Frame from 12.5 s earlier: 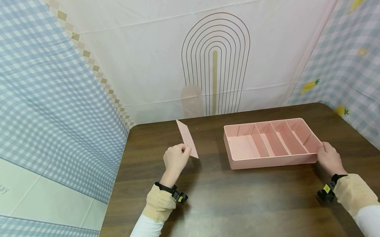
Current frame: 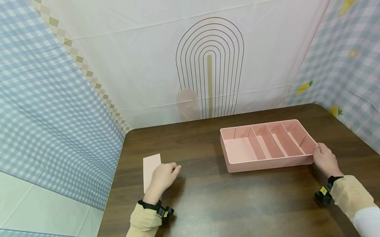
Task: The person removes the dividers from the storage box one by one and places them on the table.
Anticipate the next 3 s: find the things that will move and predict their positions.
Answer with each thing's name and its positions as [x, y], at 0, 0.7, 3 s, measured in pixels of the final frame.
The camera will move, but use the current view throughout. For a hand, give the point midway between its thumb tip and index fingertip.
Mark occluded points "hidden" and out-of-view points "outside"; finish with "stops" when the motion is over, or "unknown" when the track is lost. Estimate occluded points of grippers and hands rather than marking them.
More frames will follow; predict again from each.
left hand: [178, 170] [183, 169] [207, 163]

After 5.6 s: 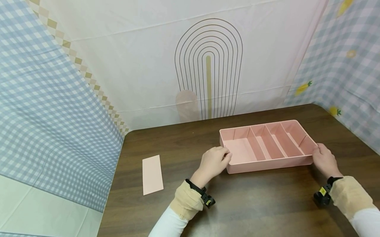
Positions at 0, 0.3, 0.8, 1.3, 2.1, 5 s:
left hand: [230, 156] [234, 155] [238, 155] [242, 155] [247, 156] [261, 158]

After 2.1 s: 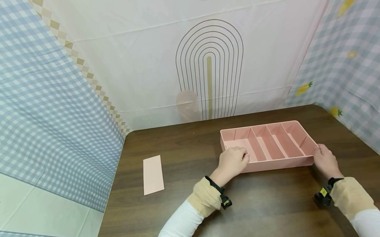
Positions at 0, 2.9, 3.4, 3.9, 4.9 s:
left hand: [247, 156] [261, 159] [263, 160] [264, 161] [266, 159]

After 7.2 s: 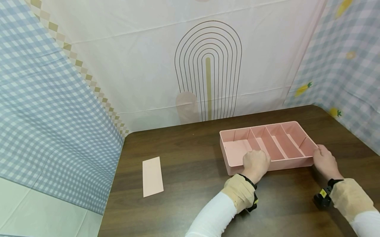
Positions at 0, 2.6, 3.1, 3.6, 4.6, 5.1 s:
pink plastic divider: [255, 145] [256, 143] [256, 142] [257, 140] [257, 138] [256, 137]
left hand: [265, 159] [265, 156] [266, 156] [267, 153] [267, 152] [267, 150]

